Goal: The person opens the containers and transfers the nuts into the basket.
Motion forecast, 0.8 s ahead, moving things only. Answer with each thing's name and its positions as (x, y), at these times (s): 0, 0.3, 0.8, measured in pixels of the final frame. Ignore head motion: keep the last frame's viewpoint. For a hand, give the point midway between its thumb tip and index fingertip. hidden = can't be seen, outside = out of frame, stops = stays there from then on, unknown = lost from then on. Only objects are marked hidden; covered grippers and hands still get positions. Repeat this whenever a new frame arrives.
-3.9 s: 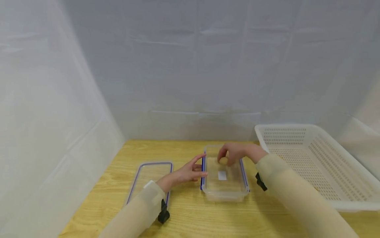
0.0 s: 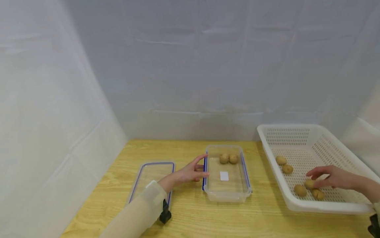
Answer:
right hand: (300, 178) (303, 165) (295, 153)

